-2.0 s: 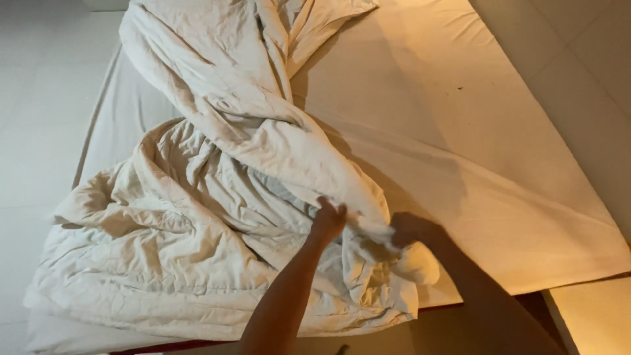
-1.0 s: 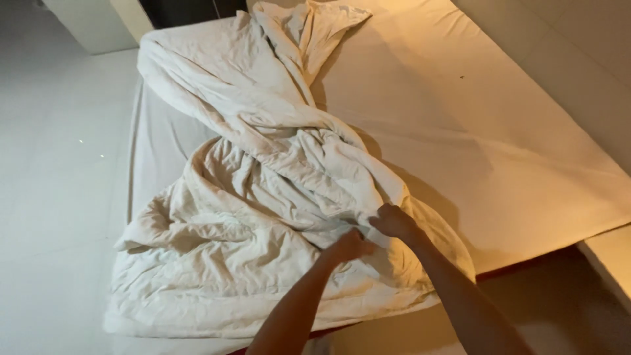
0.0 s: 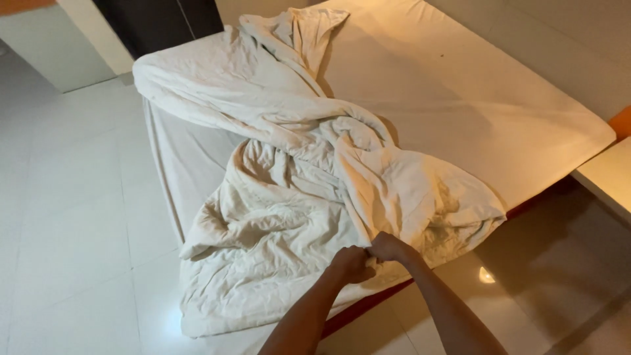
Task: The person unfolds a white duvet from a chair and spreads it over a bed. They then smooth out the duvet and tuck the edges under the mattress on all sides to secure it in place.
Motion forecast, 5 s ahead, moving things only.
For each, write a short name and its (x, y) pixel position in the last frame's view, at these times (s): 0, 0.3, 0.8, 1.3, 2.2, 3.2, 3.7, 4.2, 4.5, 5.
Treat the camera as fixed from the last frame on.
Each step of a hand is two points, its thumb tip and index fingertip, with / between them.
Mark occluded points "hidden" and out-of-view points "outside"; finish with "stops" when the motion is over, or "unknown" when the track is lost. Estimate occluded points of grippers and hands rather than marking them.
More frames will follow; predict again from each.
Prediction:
white duvet: (320, 168) (319, 164) (305, 172) (308, 173) (319, 174) (332, 149) (352, 141) (359, 155) (352, 167) (356, 148)
left hand: (372, 273)/(372, 262) (336, 285)/(335, 276) (304, 310)/(301, 301) (218, 250)/(215, 247) (253, 322)/(251, 315) (432, 255)/(426, 248) (431, 220)/(434, 210) (451, 256)/(455, 237) (454, 265)/(453, 255) (450, 209)/(454, 195)
right hand: (367, 249)/(378, 257) (334, 260)/(348, 267) (308, 282)/(323, 286) (246, 305)/(255, 306) (278, 313)/(282, 312) (449, 229)/(454, 230) (473, 239)/(477, 237) (495, 261)/(502, 231) (484, 259)/(490, 226) (497, 194)/(494, 187)

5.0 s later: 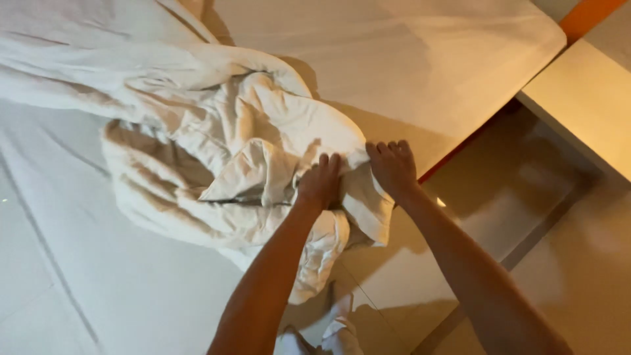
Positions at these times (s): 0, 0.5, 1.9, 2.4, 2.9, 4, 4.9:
white duvet: (212, 123) (147, 102) (158, 165) (182, 159) (163, 160) (102, 158) (151, 135)
left hand: (333, 178)/(334, 162) (199, 137)/(189, 122) (229, 280)/(231, 272) (276, 287)/(281, 267) (249, 275)/(253, 262) (173, 298)/(129, 249) (211, 245)/(212, 239)
right hand: (375, 157)/(372, 148) (249, 118)/(245, 111) (274, 256)/(284, 252) (294, 315)/(318, 292) (289, 303)/(305, 273) (206, 244)/(194, 236) (305, 187)/(296, 182)

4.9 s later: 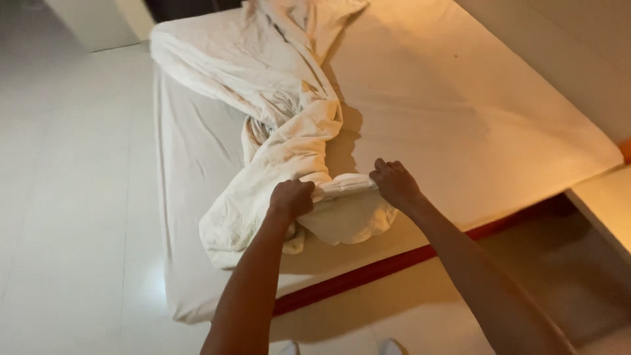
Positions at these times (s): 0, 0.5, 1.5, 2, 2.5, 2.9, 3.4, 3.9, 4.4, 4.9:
white duvet: (296, 118) (322, 103) (317, 120) (317, 120) (304, 121) (291, 118) (251, 111) (269, 138) (280, 124) (271, 112)
left hand: (307, 197)/(307, 195) (375, 172)/(374, 162) (303, 187)/(298, 189) (293, 187)/(291, 182) (312, 176)/(300, 177) (308, 170)/(300, 163) (259, 149)/(250, 140) (233, 179)/(233, 181) (224, 173)/(220, 178) (230, 161)/(231, 158)
right hand: (382, 182)/(377, 177) (449, 114)/(442, 109) (352, 186)/(355, 178) (319, 169)/(314, 163) (315, 163)/(313, 161) (320, 158)/(318, 149) (284, 117)/(280, 110) (318, 140)/(323, 137) (259, 195)/(265, 191) (241, 153)/(249, 147)

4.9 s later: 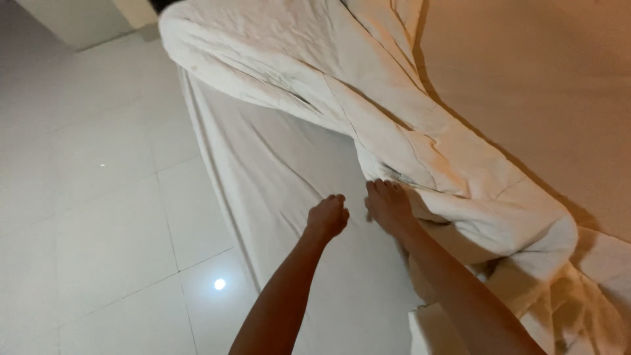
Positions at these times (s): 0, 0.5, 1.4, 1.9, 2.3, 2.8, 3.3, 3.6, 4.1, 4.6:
white duvet: (424, 148) (399, 115) (363, 117) (356, 129) (364, 141) (357, 151) (341, 143) (347, 143) (316, 151) (311, 164)
left hand: (346, 213)/(342, 206) (344, 171)/(340, 162) (343, 162)/(343, 150) (323, 201)/(335, 187) (310, 199)/(315, 188) (288, 202)/(294, 194) (310, 216)/(312, 202) (321, 206)/(318, 202) (300, 216)/(297, 212) (290, 238)/(292, 225)
right hand: (366, 203)/(372, 192) (360, 160)/(360, 144) (346, 165)/(358, 163) (346, 199)/(347, 191) (334, 214)/(338, 194) (329, 213)/(334, 217) (341, 211)/(342, 202) (340, 213)/(343, 202) (324, 224)/(330, 218) (311, 235)/(315, 230)

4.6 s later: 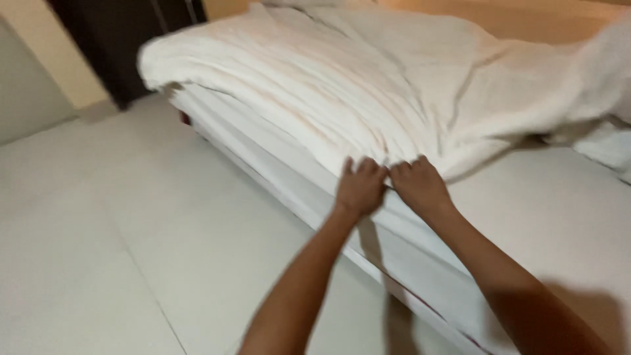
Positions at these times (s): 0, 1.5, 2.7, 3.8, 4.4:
white duvet: (404, 84) (448, 89) (490, 73) (511, 83) (522, 63)
left hand: (385, 187)/(384, 170) (423, 206)/(435, 185) (412, 166)/(415, 159) (400, 182)/(414, 177) (443, 102)/(442, 111)
right hand: (403, 181)/(403, 175) (530, 191)/(527, 166) (509, 171)/(510, 156) (474, 212)/(466, 192) outside

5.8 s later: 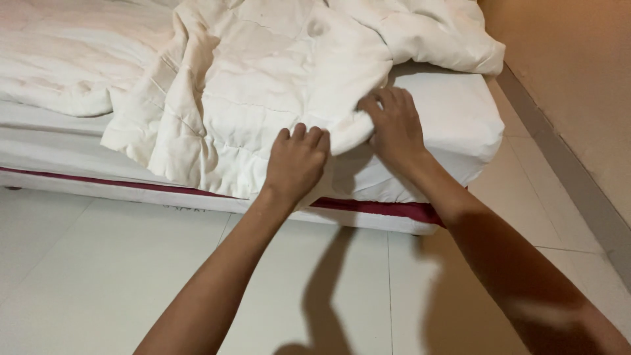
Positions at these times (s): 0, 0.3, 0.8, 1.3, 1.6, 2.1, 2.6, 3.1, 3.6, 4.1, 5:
white duvet: (256, 74) (256, 72) (237, 72) (248, 86) (259, 89) (259, 80) (259, 87) (253, 113) (253, 113) (253, 113) (155, 172)
left hand: (320, 149)/(319, 141) (304, 144)/(310, 132) (308, 145)/(308, 134) (398, 173)/(398, 163) (381, 166)/(386, 159) (367, 98)/(370, 104) (356, 150)/(360, 144) (327, 163)/(328, 154) (240, 174)/(237, 162) (150, 240)/(151, 221) (117, 243)/(121, 236)
right hand: (374, 124)/(361, 107) (380, 134)/(366, 112) (391, 143)/(383, 121) (437, 165)/(429, 150) (450, 140)/(453, 112) (503, 55)/(503, 37) (496, 167)/(496, 140) (461, 165)/(464, 158) (322, 162)/(316, 145) (211, 209)/(216, 203) (148, 244)/(154, 235)

